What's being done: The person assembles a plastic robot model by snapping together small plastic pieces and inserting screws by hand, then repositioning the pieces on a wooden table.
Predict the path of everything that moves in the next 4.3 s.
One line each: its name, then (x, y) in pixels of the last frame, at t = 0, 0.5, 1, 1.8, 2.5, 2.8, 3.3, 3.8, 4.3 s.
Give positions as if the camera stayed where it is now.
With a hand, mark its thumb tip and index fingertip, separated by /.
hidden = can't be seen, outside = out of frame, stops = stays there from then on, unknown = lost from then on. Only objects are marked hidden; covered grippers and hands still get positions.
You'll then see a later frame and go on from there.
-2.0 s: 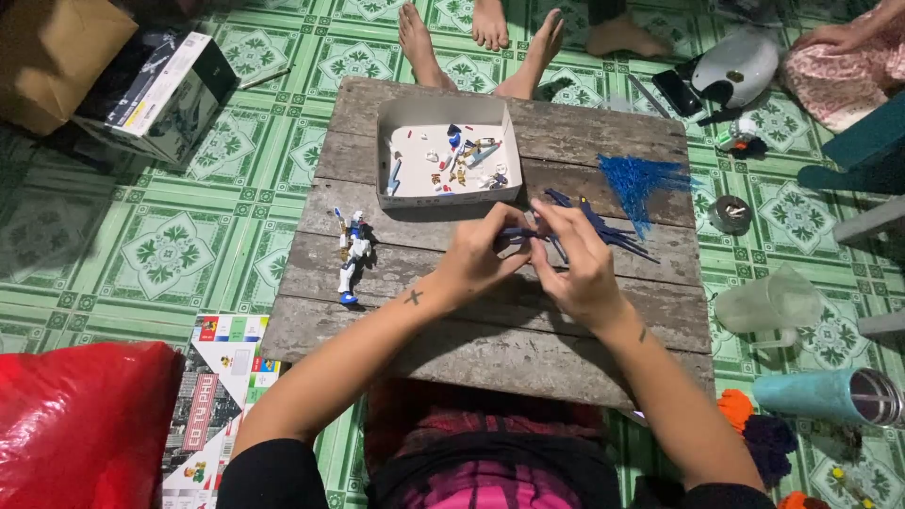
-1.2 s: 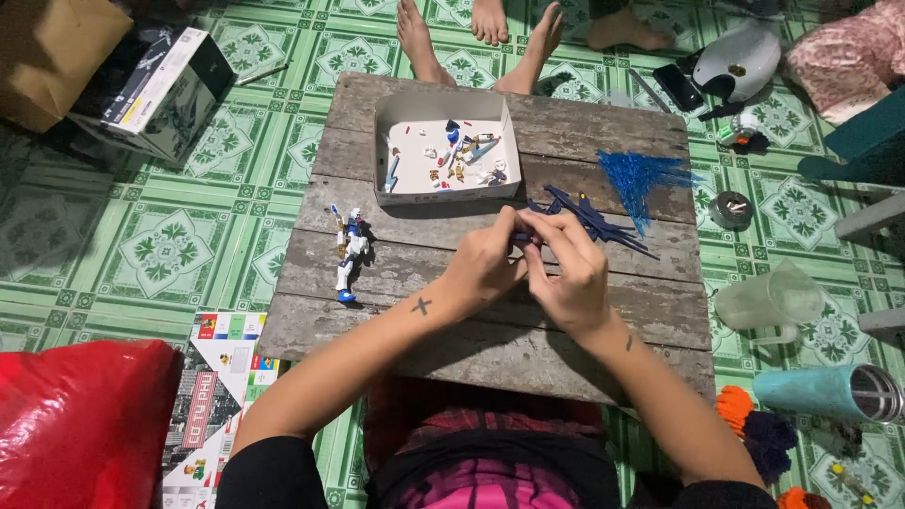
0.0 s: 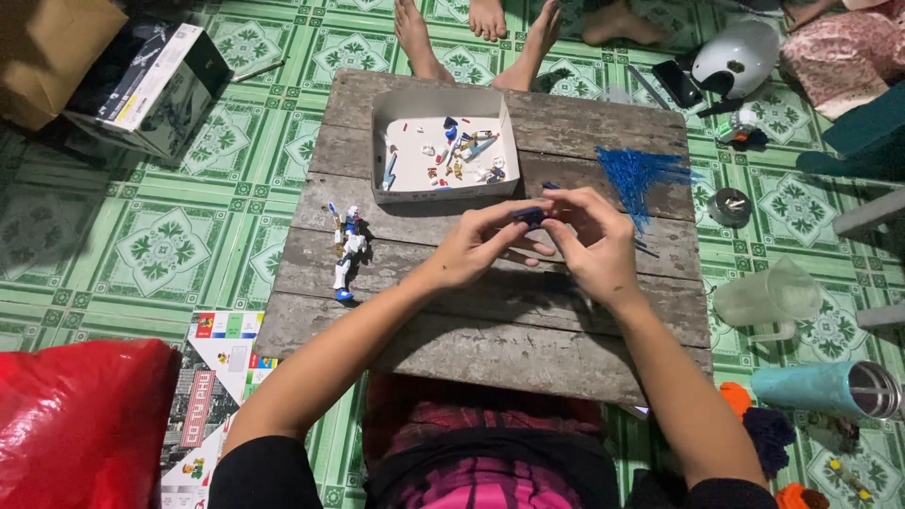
dark blue jointed wing assembly: (532, 216) (548, 225) (544, 239) (533, 246) (528, 255) (528, 259) (532, 260) (534, 262) (529, 219)
left hand: (521, 222)/(548, 202) (534, 242)/(559, 205) (533, 252)/(558, 226) (526, 255)/(535, 235) (533, 252)/(544, 239) (533, 255)/(542, 248) (537, 256)/(551, 246) (541, 259)/(549, 249) (518, 222)/(519, 204)
right hand: (544, 220)/(546, 194) (536, 246)/(547, 224) (536, 245)/(541, 217) (533, 246)/(529, 221) (530, 260)/(524, 237) (528, 259)/(523, 243) (530, 259)/(524, 245) (534, 261)/(523, 251) (589, 264)/(580, 256)

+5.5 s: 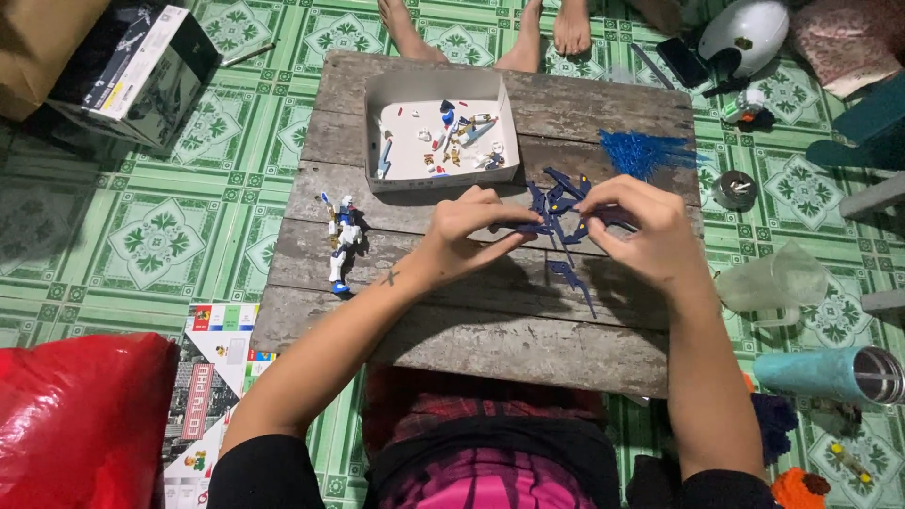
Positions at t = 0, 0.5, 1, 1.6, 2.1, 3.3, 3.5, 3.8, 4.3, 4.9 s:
right hand: (592, 218)/(582, 209) (571, 224)/(568, 231) (575, 219)/(572, 226) (568, 221)/(564, 226) (564, 223)/(558, 224) (565, 227)/(560, 221) (561, 227)/(560, 225) (556, 225)/(563, 227) (558, 221)/(557, 228) (558, 221)/(550, 231)

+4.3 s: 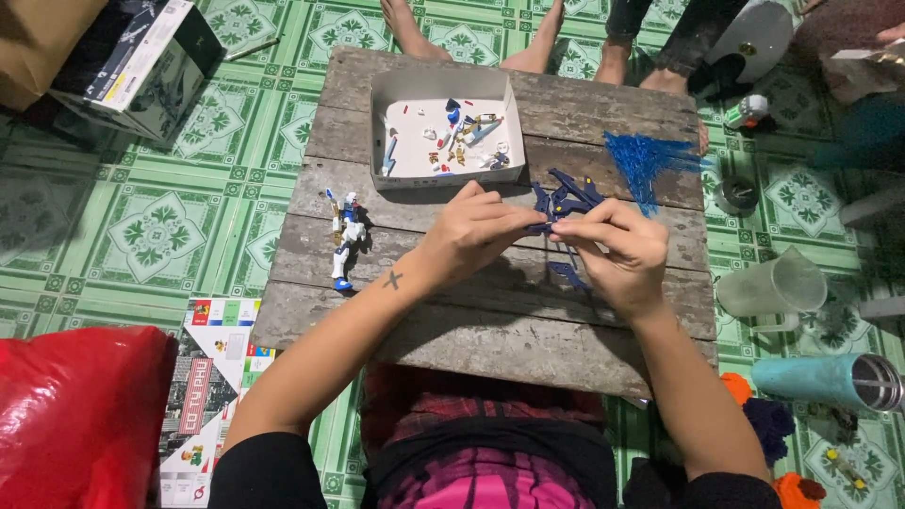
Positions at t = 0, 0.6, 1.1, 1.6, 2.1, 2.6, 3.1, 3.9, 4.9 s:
dark blue jointed wing assembly: (546, 226) (545, 229) (544, 222) (548, 228) (549, 228) (547, 224) (547, 210) (532, 200) (537, 203)
left hand: (528, 222)/(544, 216) (535, 223)/(549, 218) (538, 225)/(545, 209) (540, 228)/(545, 217) (545, 229)/(543, 223) (542, 223)/(540, 220) (534, 210)/(538, 207) (533, 206)/(528, 152) (541, 215)/(554, 195)
right hand: (559, 222)/(558, 229) (560, 222)/(551, 232) (564, 218)/(560, 222) (564, 221)/(564, 233) (566, 225)/(560, 231) (554, 221)/(545, 226) (552, 219)/(556, 216) (553, 205)/(555, 195) (559, 219)/(551, 222)

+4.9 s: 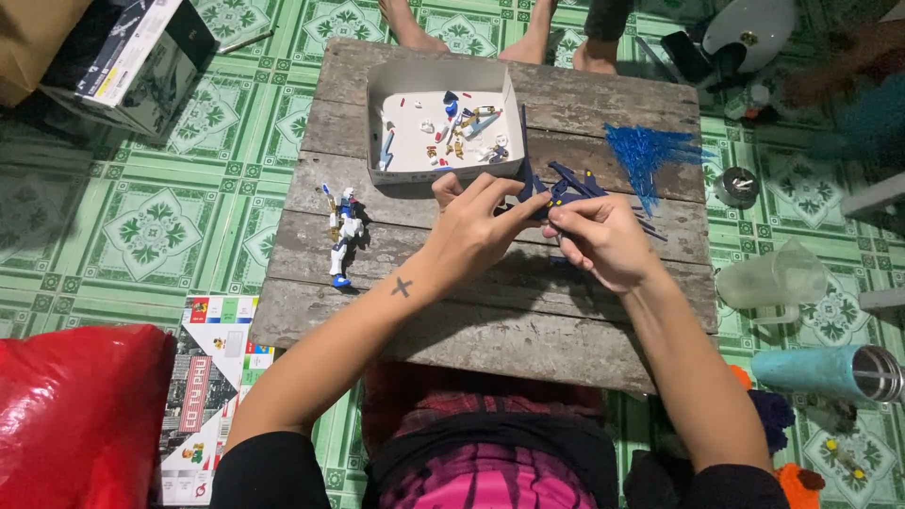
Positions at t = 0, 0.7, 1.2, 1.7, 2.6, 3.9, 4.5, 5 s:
left hand: (539, 210)/(553, 190) (525, 198)/(507, 168) (531, 212)/(527, 182) (531, 216)/(525, 190) (531, 215)/(531, 192) (515, 182)/(520, 161) (540, 226)/(544, 203) (540, 234)/(548, 213)
right hand: (558, 214)/(549, 217) (571, 191)/(560, 199) (556, 202)/(544, 203) (543, 211)/(529, 223) (541, 214)/(531, 222) (551, 220)/(552, 217) (548, 212)/(551, 203) (540, 218)/(554, 217)

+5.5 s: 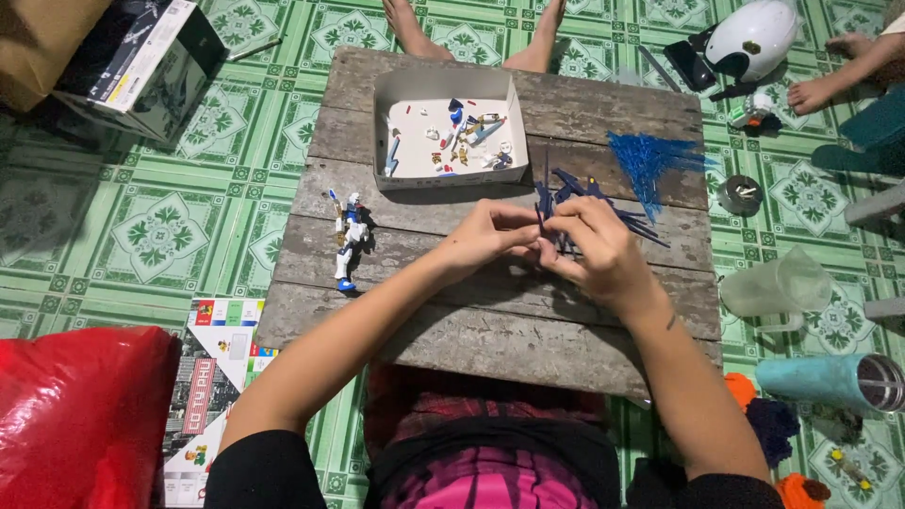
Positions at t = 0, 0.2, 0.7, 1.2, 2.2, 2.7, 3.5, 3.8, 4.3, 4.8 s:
long dark blue wing blade: hidden hidden hidden hidden hidden hidden (588, 199) (581, 207) (586, 206) (622, 180)
left hand: (538, 231)/(550, 219) (542, 217)/(554, 207) (537, 222)/(551, 210) (535, 217)/(550, 208) (534, 233)/(543, 209) (529, 237)/(541, 213) (526, 210)/(531, 215) (524, 219)/(522, 230) (534, 222)/(537, 231) (525, 215)/(529, 199)
right hand: (546, 229)/(548, 226) (538, 233)/(540, 225) (537, 231)/(533, 226) (543, 223)/(544, 217) (539, 230)/(540, 221) (551, 215)/(558, 215) (552, 213)/(553, 210) (547, 224)/(551, 219) (563, 224)/(564, 222) (606, 198)/(623, 174)

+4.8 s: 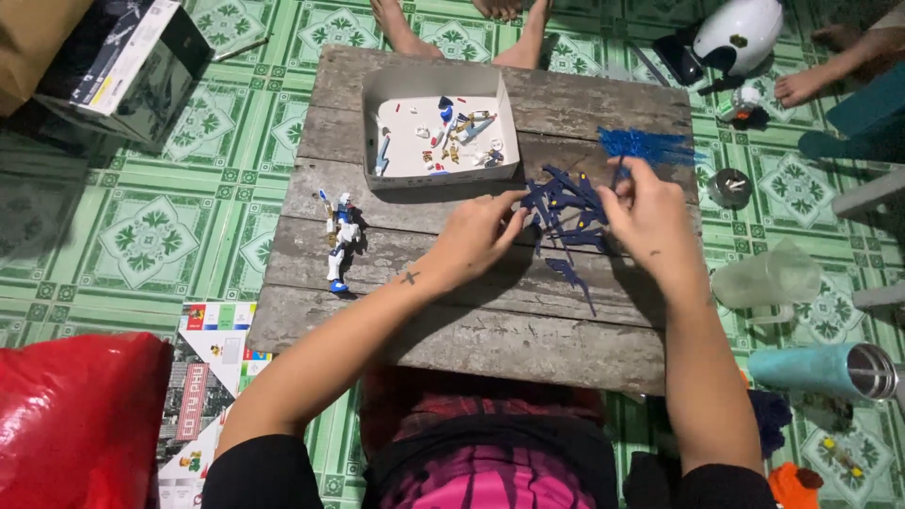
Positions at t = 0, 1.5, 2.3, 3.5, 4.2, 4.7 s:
dark blue jointed wing assembly: (542, 209) (550, 218) (548, 220) (545, 229) (541, 227) (540, 221)
dark blue wing assembly with gold joint: (584, 202) (584, 202) (615, 205) (596, 210) (594, 209) (582, 205)
long dark blue wing blade: (617, 175) (594, 188) (586, 183) hidden hidden hidden
left hand: (519, 213)/(523, 196) (519, 236)/(533, 216) (507, 207)/(523, 201) (513, 228)/(525, 211) (508, 226)/(516, 208) (521, 241)/(530, 221)
right hand: (600, 194)/(617, 169) (636, 200)/(631, 186) (618, 220)/(604, 195) (586, 203)/(585, 185) (591, 194)/(593, 178) (536, 237)/(543, 181)

